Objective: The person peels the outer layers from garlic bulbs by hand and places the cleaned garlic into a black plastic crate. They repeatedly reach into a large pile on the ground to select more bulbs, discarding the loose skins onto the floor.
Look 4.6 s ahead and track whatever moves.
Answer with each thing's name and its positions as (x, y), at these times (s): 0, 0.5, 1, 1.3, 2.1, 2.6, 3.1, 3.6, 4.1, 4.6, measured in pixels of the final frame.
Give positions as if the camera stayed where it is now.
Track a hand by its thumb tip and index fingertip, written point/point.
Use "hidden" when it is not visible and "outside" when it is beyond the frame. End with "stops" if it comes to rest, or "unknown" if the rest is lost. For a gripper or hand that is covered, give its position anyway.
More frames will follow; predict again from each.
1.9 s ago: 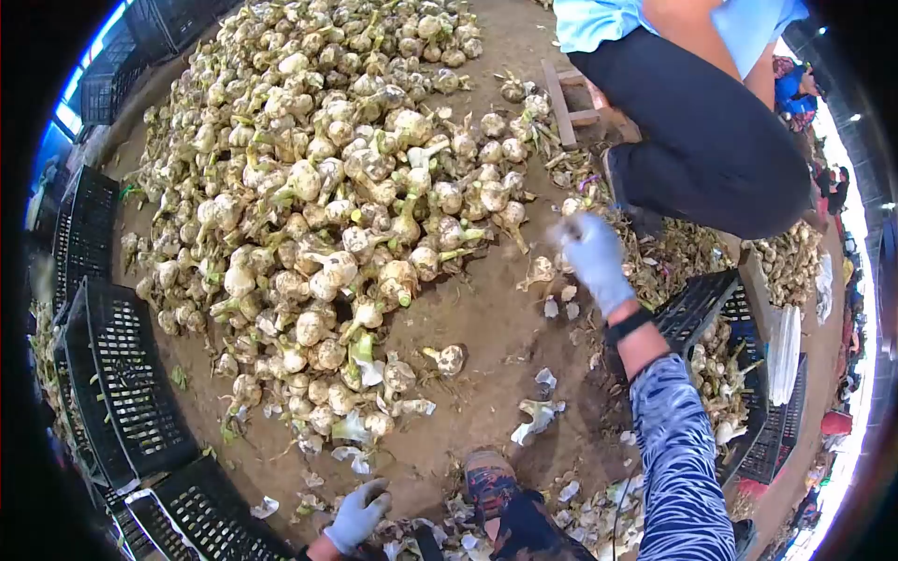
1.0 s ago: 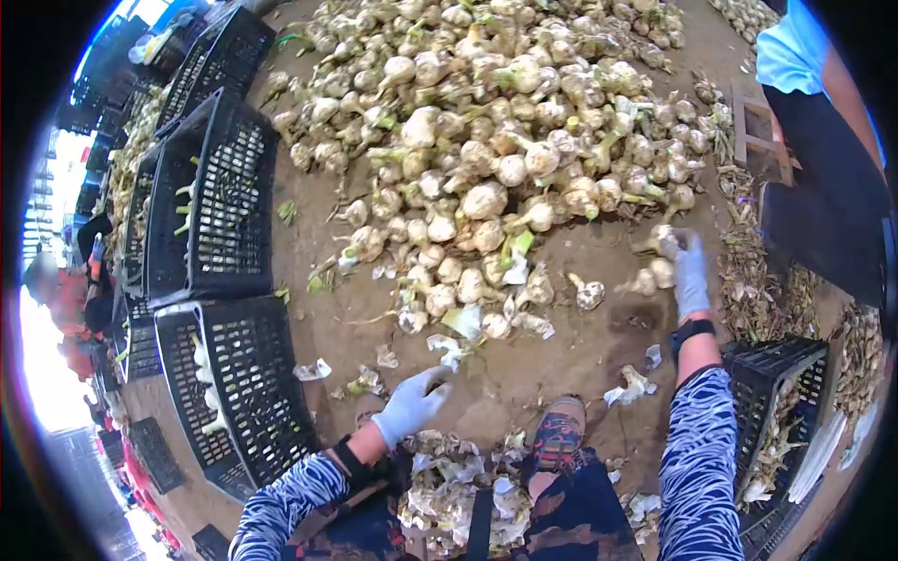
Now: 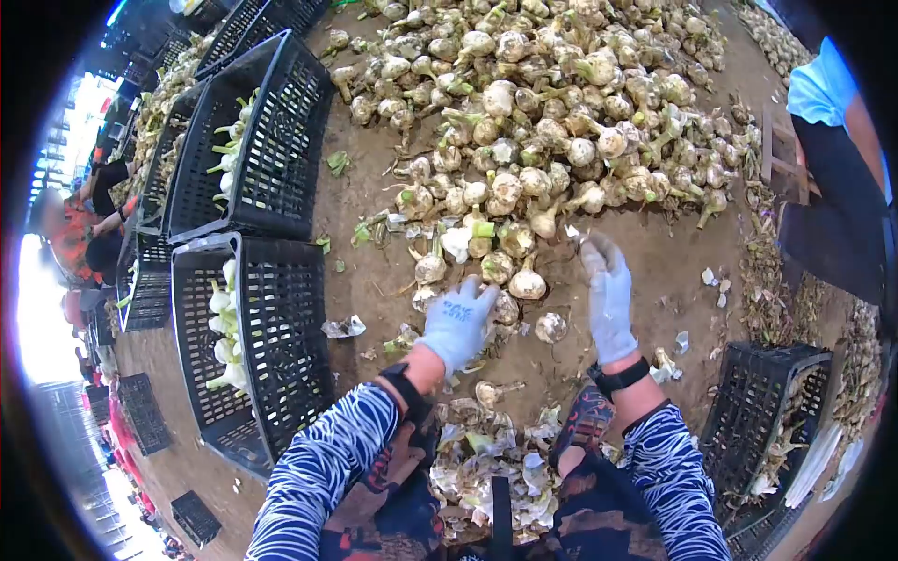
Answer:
garlic bulb with short green stem: (474, 292) (468, 318) (439, 321) (442, 325) (477, 322) (472, 332) (488, 321) (492, 357) (480, 380) (485, 338)
left hand: (482, 320)/(493, 292) (462, 294)/(467, 293) (465, 344)/(434, 294) (464, 352)/(433, 294) (496, 354)/(467, 285) (500, 354)/(464, 282) (478, 316)/(482, 291) (468, 320)/(501, 342) (477, 354)/(501, 360) (453, 322)/(482, 304)
right hand: (590, 251)/(592, 240) (503, 345)/(519, 304) (461, 325)/(451, 311) (472, 323)/(458, 313) (496, 315)/(488, 304) (508, 326)/(509, 312) (516, 362)/(516, 344) (538, 365)/(524, 367) (560, 351)/(567, 287) (505, 342)/(503, 329)

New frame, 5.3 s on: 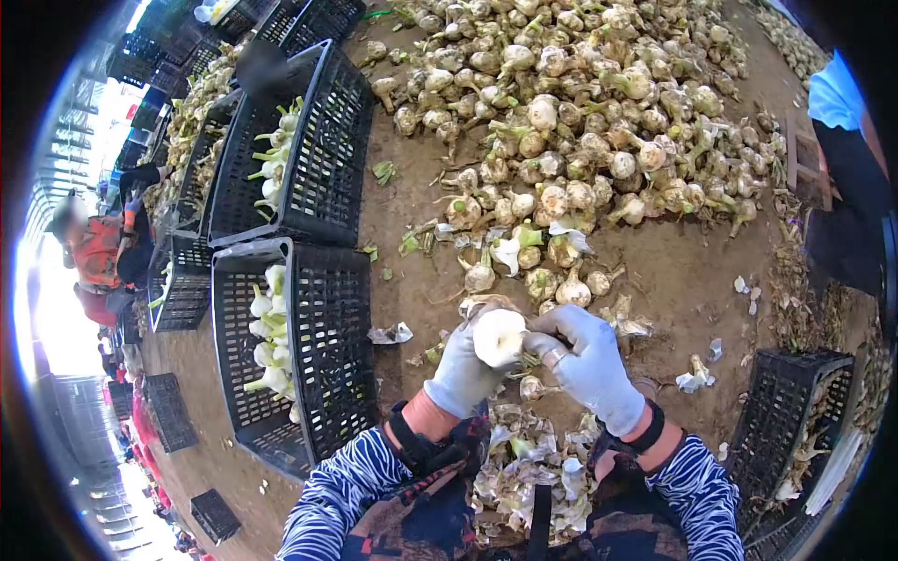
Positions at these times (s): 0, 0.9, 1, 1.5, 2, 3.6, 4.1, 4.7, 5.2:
garlic bulb with short green stem: (498, 337) (461, 349) (428, 337) hidden hidden hidden hidden hidden hidden
garlic bulb with long pale stem: (532, 387) (542, 359) (544, 355) (551, 335) (557, 341) (552, 314) (568, 336) (527, 355) (500, 348)
left hand: (499, 327)/(513, 314) (423, 311)/(431, 304) (388, 309)/(395, 299) (407, 346)/(411, 289) (569, 370)/(559, 320) (555, 326)/(514, 270) (547, 326)/(557, 317) (514, 317)/(544, 319) (490, 316)/(525, 288)
right hand: (539, 348)/(530, 328) (533, 427)/(518, 394) (541, 423)/(523, 397) (566, 338)/(548, 337) (572, 352)/(573, 350) (569, 349)/(558, 330) (603, 342)/(594, 325) (586, 367)/(566, 356) (567, 399)/(574, 367)

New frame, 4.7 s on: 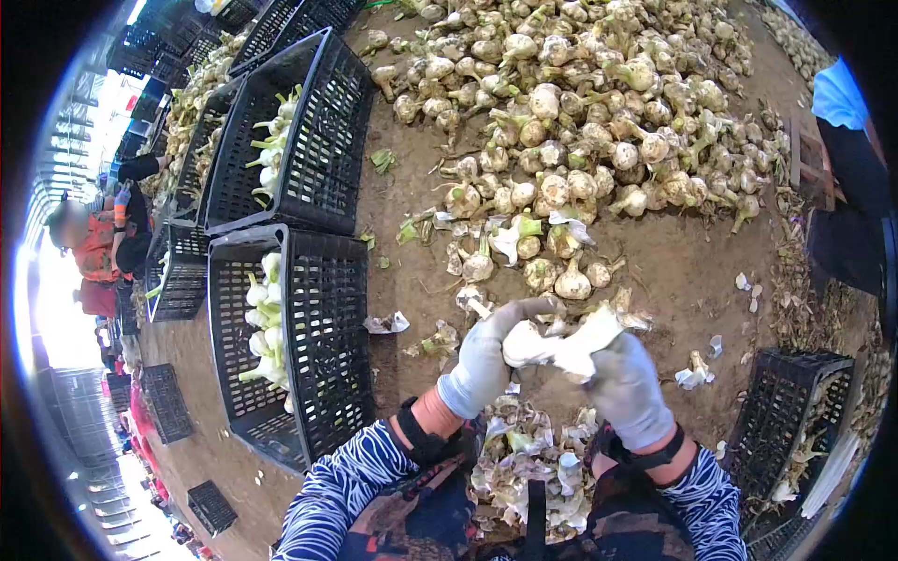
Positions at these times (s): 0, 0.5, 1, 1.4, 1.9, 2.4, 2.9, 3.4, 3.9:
garlic bulb with long pale stem: (525, 345) (499, 337) (517, 337) (502, 339) (485, 339) (501, 328) (387, 306) (286, 253) hidden
left hand: (511, 306)/(542, 309) (487, 304)/(524, 277) (493, 309)/(523, 314) (480, 311)/(505, 300) (462, 302)/(519, 332) (479, 311)/(500, 301) (347, 289)/(384, 279) (253, 250)/(276, 239) (479, 293)/(461, 268)
right hand: (585, 359)/(565, 347) (565, 392)/(573, 359) (546, 328)/(545, 325) (513, 357)/(528, 326) (591, 290)/(587, 285) (511, 352)/(522, 342) (546, 412)/(524, 390) (524, 435)/(525, 414) (575, 383)/(575, 377)

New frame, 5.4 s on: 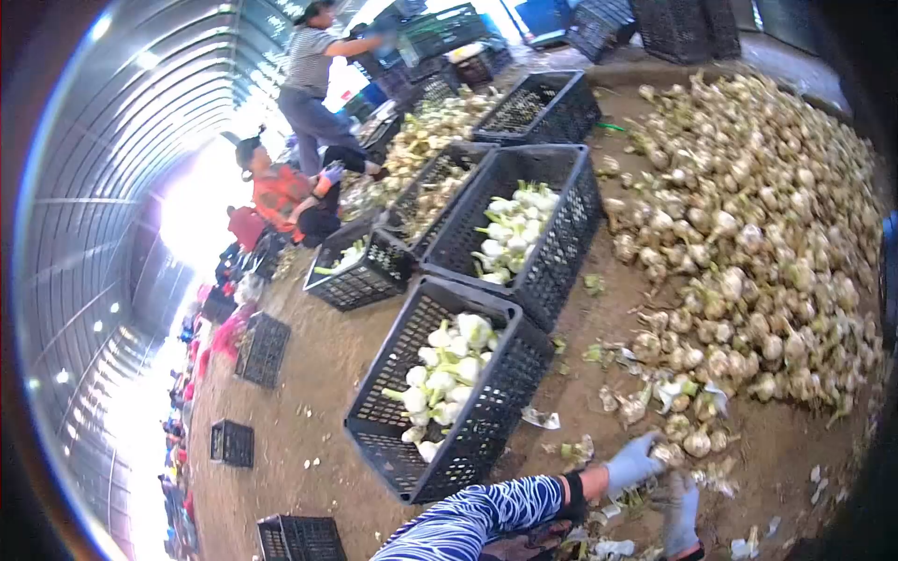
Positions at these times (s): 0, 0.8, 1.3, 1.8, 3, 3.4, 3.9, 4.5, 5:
small garlic bulb with thin white stem: (666, 453) (683, 467) (693, 473) (677, 454) (657, 484) (680, 451) (636, 451) (640, 440) (653, 462)
left hand: (662, 466)/(666, 441) (682, 489)/(698, 442) (678, 499)/(706, 452) (674, 427)/(689, 446) (656, 491)/(660, 484) (659, 453)/(675, 448) (645, 428)/(665, 415) (638, 431)/(661, 419) (645, 441)/(655, 426)
right hand: (674, 475)/(673, 469) (702, 462)/(692, 462) (692, 482)/(697, 463) (692, 476)/(684, 475) (667, 491)/(668, 478) (662, 479)/(664, 476) (714, 486)/(710, 480) (642, 487)/(652, 468) (654, 475)/(654, 471)

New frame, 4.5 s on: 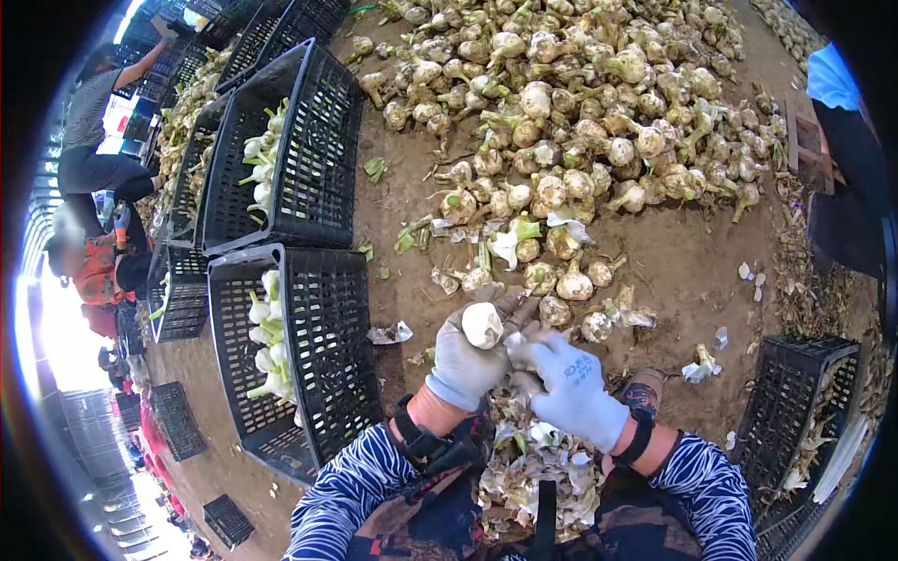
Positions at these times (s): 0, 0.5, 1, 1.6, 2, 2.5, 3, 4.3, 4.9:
small garlic bulb with thin white stem: (483, 324) (509, 345) (512, 356) hidden hidden hidden (537, 384) (510, 382) (522, 381)
small round garlic bulb: (596, 327) (596, 327) (598, 329) (552, 337) (554, 330) (555, 337) (553, 329) (550, 323) (526, 332)
left hand: (480, 312)/(503, 285) (490, 322)/(499, 296) (507, 329)/(512, 304) (575, 360)/(557, 315) (575, 350)/(554, 305) (572, 367)/(551, 308) (554, 329)/(562, 322) (530, 358)/(528, 305) (539, 358)/(520, 306)
right hand: (519, 377)/(517, 351) (528, 355)/(527, 349) (594, 347)/(604, 328) (577, 326)/(567, 322) (594, 334)/(573, 325) (581, 338)/(573, 330) (585, 331)/(575, 326) (566, 337)/(560, 317) (556, 335)/(552, 330)

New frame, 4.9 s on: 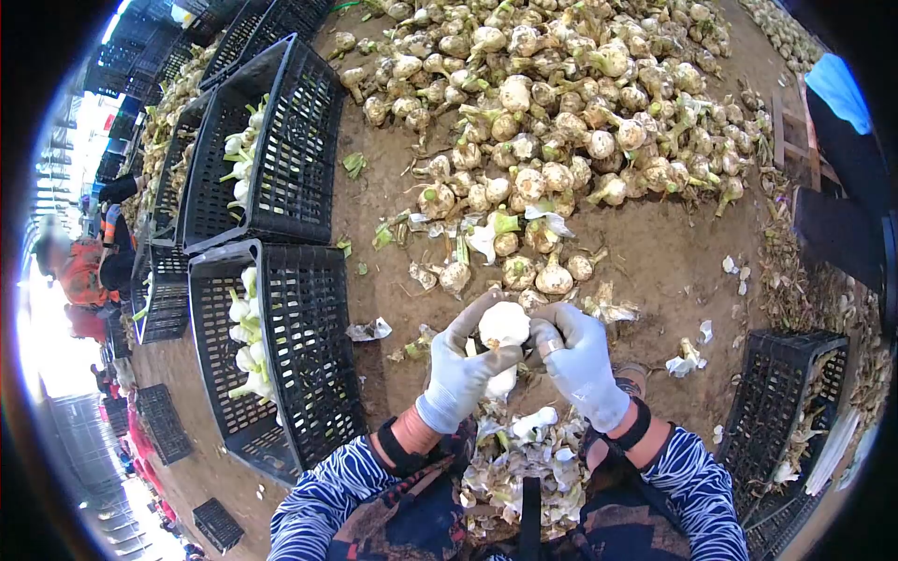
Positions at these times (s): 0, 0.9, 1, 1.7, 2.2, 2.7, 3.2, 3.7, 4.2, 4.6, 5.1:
small garlic bulb with thin white stem: (500, 376) (474, 371) (466, 365) (464, 351) (487, 368) hidden hidden hidden hidden hidden hidden
small round garlic bulb: (504, 325) (493, 332) (474, 323) (461, 306) (495, 329) hidden hidden hidden hidden hidden hidden
garlic bulb with thick green stem: (518, 272) (518, 272) (518, 272) (518, 272) (518, 272) (518, 272) (529, 272) (540, 344) (537, 339) (525, 317) (521, 364)
left hand: (517, 352)/(497, 300) (463, 312)/(499, 322) (444, 304)/(481, 310) (434, 295)/(473, 298) (474, 311)/(494, 326) (304, 196)/(325, 187) (535, 287)/(539, 254) (560, 365)/(547, 317) (547, 351)/(527, 299) (501, 307)/(518, 298) (514, 328)/(541, 343)
right hand: (534, 329)/(530, 323) (562, 372)/(551, 371) (563, 429)/(547, 430) (480, 454)/(462, 441) (516, 347)/(515, 340) (549, 384)/(539, 364) (540, 387)/(554, 368) (568, 335)/(553, 326) (571, 331)/(558, 320) (545, 353)/(533, 337) (583, 303)/(588, 269)

